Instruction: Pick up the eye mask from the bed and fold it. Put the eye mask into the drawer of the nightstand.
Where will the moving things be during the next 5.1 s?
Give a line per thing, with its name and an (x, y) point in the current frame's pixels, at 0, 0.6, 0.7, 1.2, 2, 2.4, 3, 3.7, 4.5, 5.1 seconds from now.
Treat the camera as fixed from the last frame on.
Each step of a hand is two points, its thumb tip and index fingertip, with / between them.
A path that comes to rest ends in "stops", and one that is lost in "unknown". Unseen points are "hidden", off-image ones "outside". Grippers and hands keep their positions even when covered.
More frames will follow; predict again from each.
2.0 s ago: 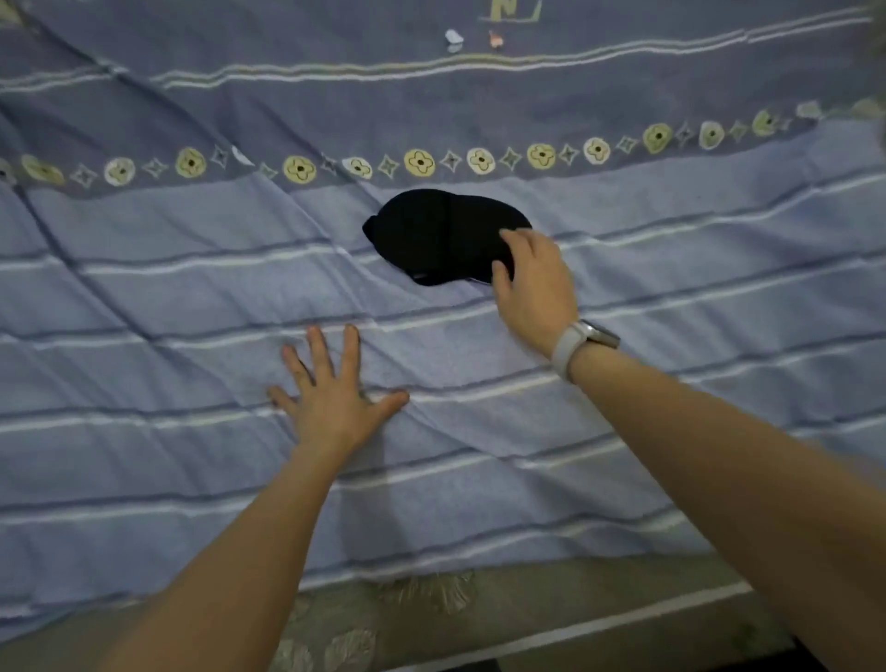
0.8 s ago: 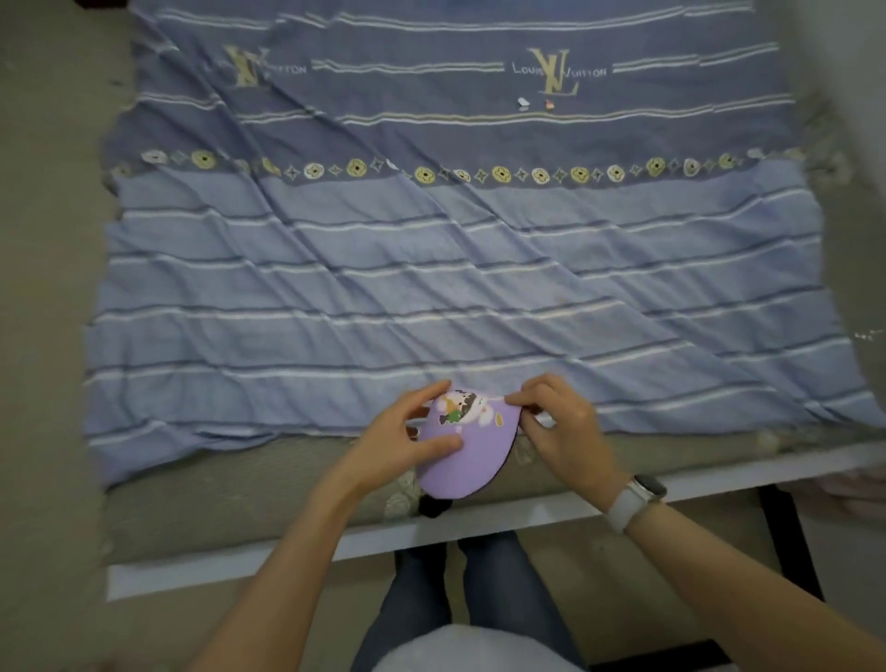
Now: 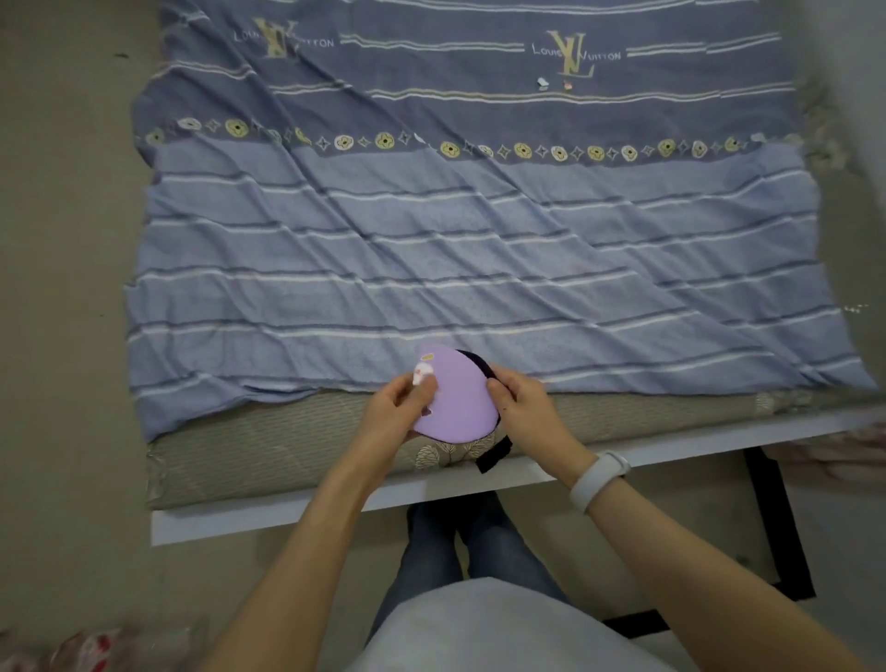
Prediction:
purple eye mask with black back: (455, 396) (433, 415) (440, 414) (463, 413) (352, 476) (139, 559) outside outside outside outside
left hand: (431, 375)/(443, 386) (404, 377)/(410, 404) (411, 375)/(412, 410) (428, 379)/(434, 389) (262, 474)/(282, 477) outside outside outside outside outside
right hand: (487, 380)/(470, 358) (461, 401)/(472, 408) (470, 394)/(480, 402) (500, 384)/(494, 368) (358, 458)/(370, 469) (116, 568)/(135, 565) outside outside outside outside

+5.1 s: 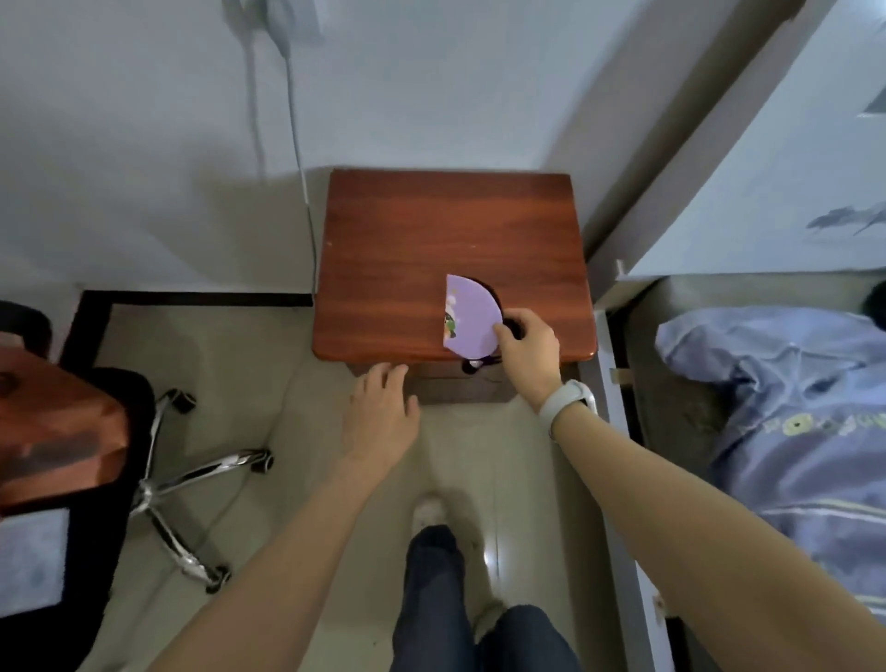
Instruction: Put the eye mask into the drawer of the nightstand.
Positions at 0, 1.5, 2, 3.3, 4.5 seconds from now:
purple eye mask with black back: (472, 317) (467, 287) (467, 287) (420, 342) (394, 385)
wooden nightstand drawer: (446, 371) (460, 381) (456, 409) (443, 402) (443, 402)
left hand: (409, 399)/(399, 370) (381, 401)/(347, 388) (370, 438)/(360, 429) (358, 391)/(353, 362) (352, 444)/(345, 426)
right hand: (501, 328)/(498, 318) (557, 397)/(568, 383) (556, 414)/(551, 415) (434, 362)/(434, 351) (407, 375)/(407, 368)

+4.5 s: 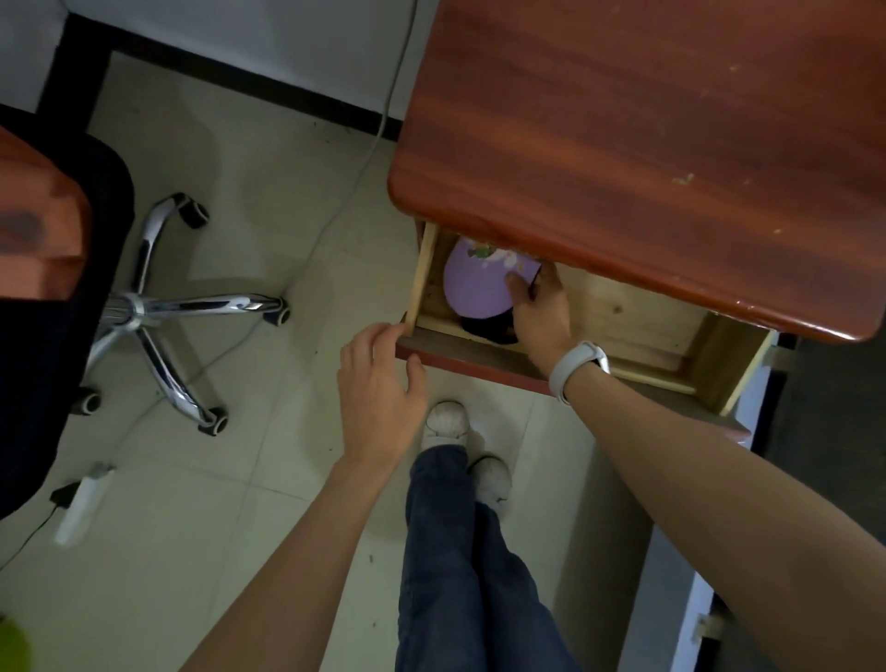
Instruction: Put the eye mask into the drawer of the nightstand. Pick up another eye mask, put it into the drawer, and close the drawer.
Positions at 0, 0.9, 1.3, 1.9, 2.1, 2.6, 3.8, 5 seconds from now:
left hand: (411, 356)/(404, 324) (450, 273)/(469, 269) (424, 369)/(432, 333) (485, 374)/(483, 329) (729, 363)/(727, 309) outside outside outside
right hand: (512, 274)/(512, 262) (517, 285)/(512, 286) (493, 277)/(508, 275) (602, 369)/(599, 351) (868, 436)/(835, 412) outside outside outside

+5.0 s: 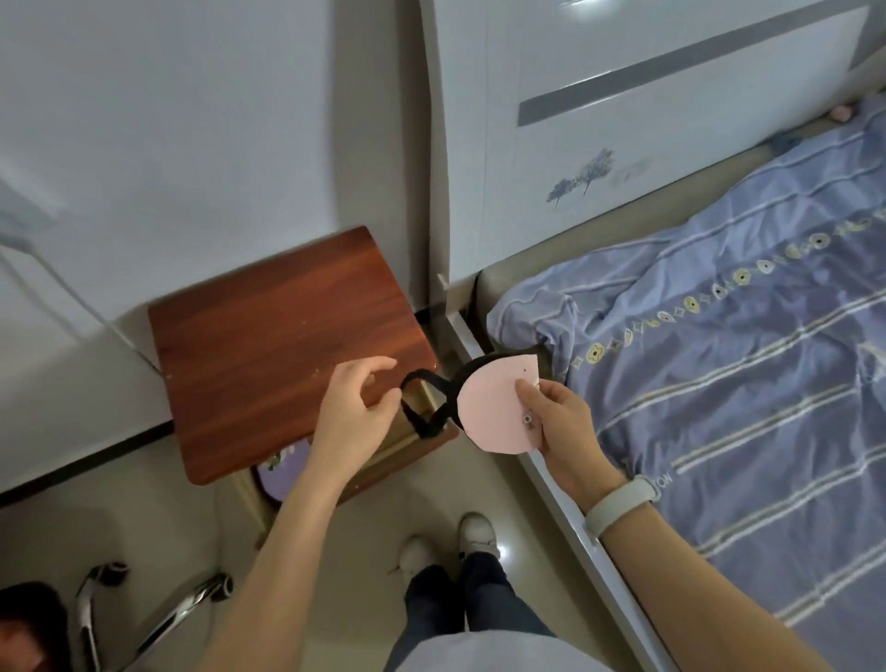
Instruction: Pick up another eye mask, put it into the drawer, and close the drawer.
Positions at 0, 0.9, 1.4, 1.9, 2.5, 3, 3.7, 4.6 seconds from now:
pink eye mask with black back: (498, 403) (482, 449) (456, 445) (374, 455) (356, 528) (338, 450) stops
left hand: (396, 386)/(402, 359) (458, 431)/(454, 401) (419, 437)/(428, 435) (344, 458)/(383, 466) (351, 501)/(360, 485) (311, 494)/(315, 482) (333, 505)/(330, 501) (332, 512)/(326, 506)
right hand: (514, 380)/(511, 388) (493, 394)/(496, 395) (476, 410)/(474, 427) (392, 455)/(394, 448) (368, 506)/(362, 495) (367, 449)/(354, 444) (340, 434)/(345, 419) (421, 465)/(413, 455)

